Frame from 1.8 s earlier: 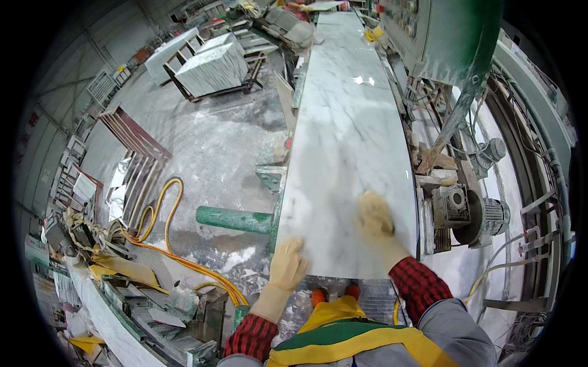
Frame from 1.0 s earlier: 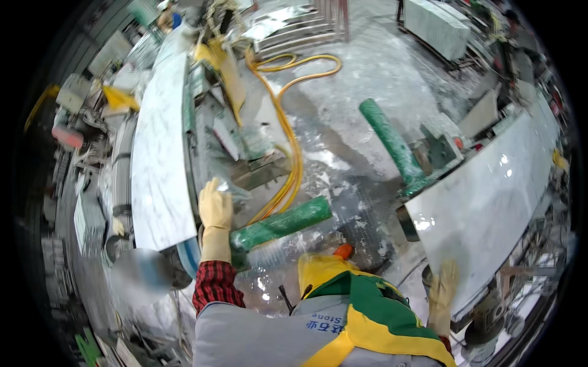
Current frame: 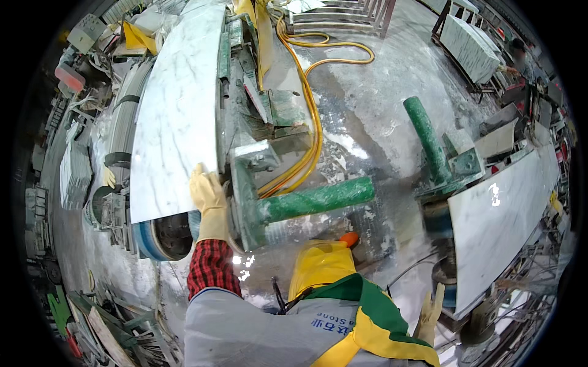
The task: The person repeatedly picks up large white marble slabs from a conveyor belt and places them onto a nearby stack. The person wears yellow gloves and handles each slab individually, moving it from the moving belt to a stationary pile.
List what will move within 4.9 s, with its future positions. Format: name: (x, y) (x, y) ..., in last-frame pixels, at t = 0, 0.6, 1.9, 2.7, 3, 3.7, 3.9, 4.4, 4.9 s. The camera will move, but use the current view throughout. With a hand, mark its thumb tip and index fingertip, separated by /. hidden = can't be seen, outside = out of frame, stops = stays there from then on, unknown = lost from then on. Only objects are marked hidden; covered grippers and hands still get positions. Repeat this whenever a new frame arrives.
white marble slab with grey veins: (175, 165) (164, 175) (132, 173) (134, 171) (134, 174) (133, 179) (133, 181) (132, 184) (133, 187)
left hand: (212, 172)/(204, 169) (219, 172)/(214, 170) (166, 196)/(165, 195) (165, 200)/(165, 199) (165, 202)/(166, 201) (166, 205)/(167, 204) (166, 206)/(167, 205) (166, 209)/(166, 207) (167, 211)/(167, 211)
right hand: (430, 294)/(441, 284) (345, 316)/(355, 308) (217, 171)/(216, 153) (213, 159)/(211, 140) (213, 161)/(210, 142) (214, 164)/(211, 145) (214, 165)/(212, 146) (214, 167)/(210, 149) (214, 171)/(212, 152)

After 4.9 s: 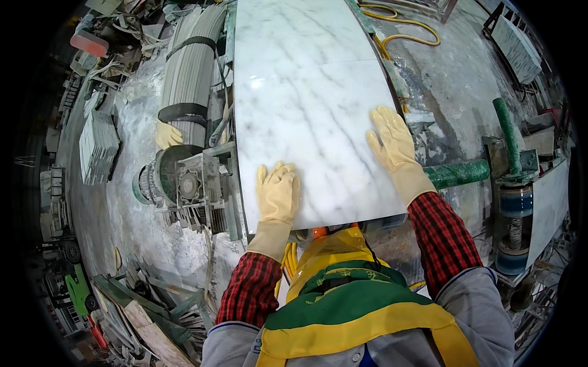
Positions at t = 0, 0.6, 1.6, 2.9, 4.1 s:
white marble slab with grey veins: (316, 142) (318, 146) (317, 153) (327, 159) (323, 169)
left hand: (296, 178)/(295, 177) (297, 183)/(297, 180) (300, 189)/(298, 185) (298, 194)/(297, 190) (309, 199)/(309, 177)
right hand: (372, 133)/(375, 111) (373, 137)/(376, 116) (376, 143)/(378, 122) (394, 248)/(400, 232) (334, 233)/(331, 230)

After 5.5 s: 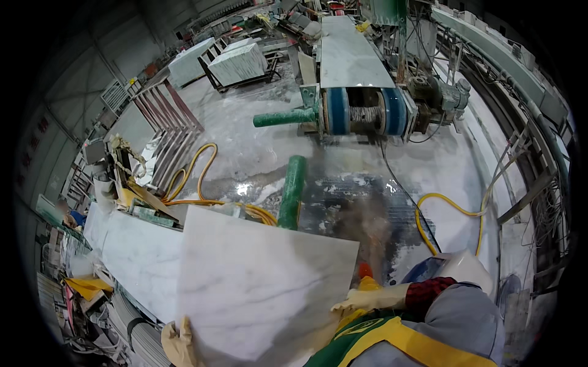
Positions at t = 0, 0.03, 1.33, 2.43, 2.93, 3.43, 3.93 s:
white marble slab with grey veins: (262, 289) (263, 285) (362, 132) (361, 125) (363, 129) (365, 125) (362, 111)
left hand: (182, 316)/(184, 327) (178, 316)/(182, 328) (313, 135)/(313, 149) (319, 123)/(316, 135) (320, 122)/(315, 134) (321, 124)/(318, 135) (342, 108)/(337, 98)
right hand: (339, 312)/(332, 309) (339, 306)/(333, 303) (399, 120)/(400, 127) (404, 134)/(408, 142) (410, 143)/(413, 148) (408, 132)/(411, 139) (404, 123)/(410, 133)

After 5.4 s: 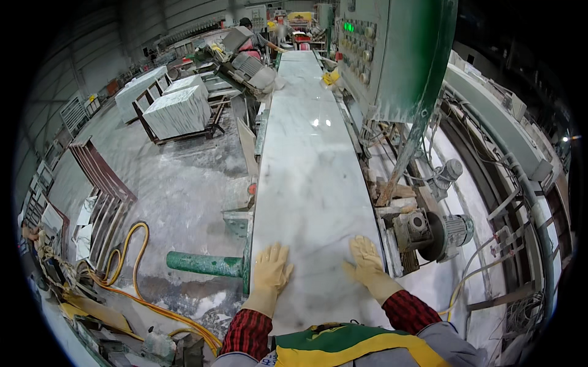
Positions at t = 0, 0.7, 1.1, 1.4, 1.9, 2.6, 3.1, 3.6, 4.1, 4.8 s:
white marble slab with grey veins: (317, 268) (319, 246) (318, 232) (320, 227) (318, 221) (317, 213) (316, 206) (318, 202) (321, 237) (335, 250)
left hand: (291, 265)/(285, 247) (294, 229)/(283, 210) (293, 220)/(284, 202) (293, 218)/(284, 200) (294, 215)/(285, 197) (295, 211)/(286, 193) (295, 207)/(286, 190) (303, 261)/(297, 240) (289, 303)/(299, 286) (287, 295)/(295, 277)
right hand: (344, 264)/(354, 241) (330, 230)/(340, 206) (328, 218)/(338, 196) (328, 216)/(337, 194) (327, 215)/(336, 193) (327, 210)/(336, 189) (326, 207)/(335, 186) (327, 204)/(334, 182) (307, 226)/(314, 209) (316, 294)/(313, 274)

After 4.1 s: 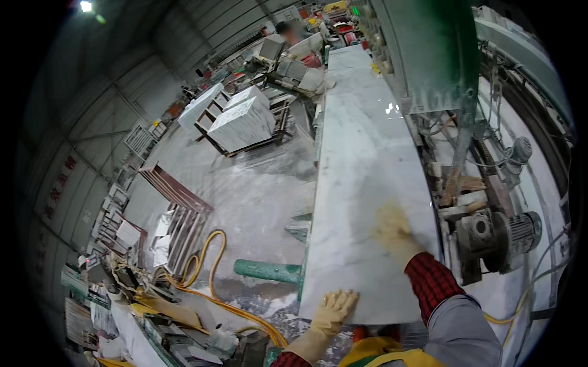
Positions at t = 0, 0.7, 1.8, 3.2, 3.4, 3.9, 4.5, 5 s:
white marble slab with grey veins: (367, 251) (370, 298) (351, 305) outside stops
left hand: (345, 310)/(356, 293) (343, 301)/(352, 284) outside outside outside outside stops
right hand: (373, 229)/(380, 209) (372, 302)/(373, 280) (402, 283)/(400, 278) outside outside outside outside outside

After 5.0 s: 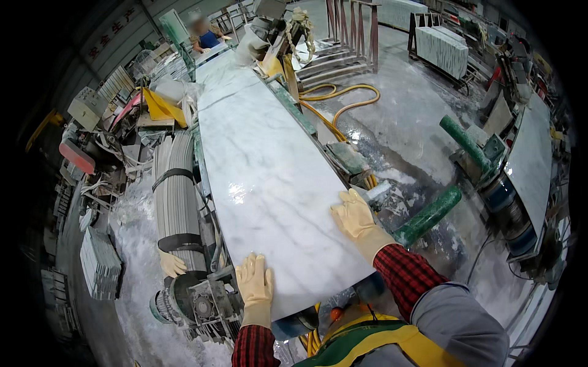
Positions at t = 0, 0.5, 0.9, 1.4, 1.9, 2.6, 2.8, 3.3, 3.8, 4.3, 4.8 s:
left hand: (268, 271)/(261, 257) (270, 273)/(261, 258) (271, 274)/(262, 260) (273, 277)/(264, 262) (275, 278)/(266, 264) (274, 282)/(266, 269) (276, 283)/(267, 269) (277, 285)/(269, 272) (278, 288)/(270, 274) (278, 290)/(271, 277) (280, 292)/(272, 280)
right hand: (334, 210)/(339, 212) (332, 208)/(339, 211) (334, 210)/(339, 211) (335, 212)/(340, 212) (338, 213)/(342, 213) (340, 218)/(342, 216) (341, 218)/(343, 216) (343, 220)/(347, 219) (346, 222)/(350, 225) (347, 223)/(351, 226) (349, 225)/(353, 228)

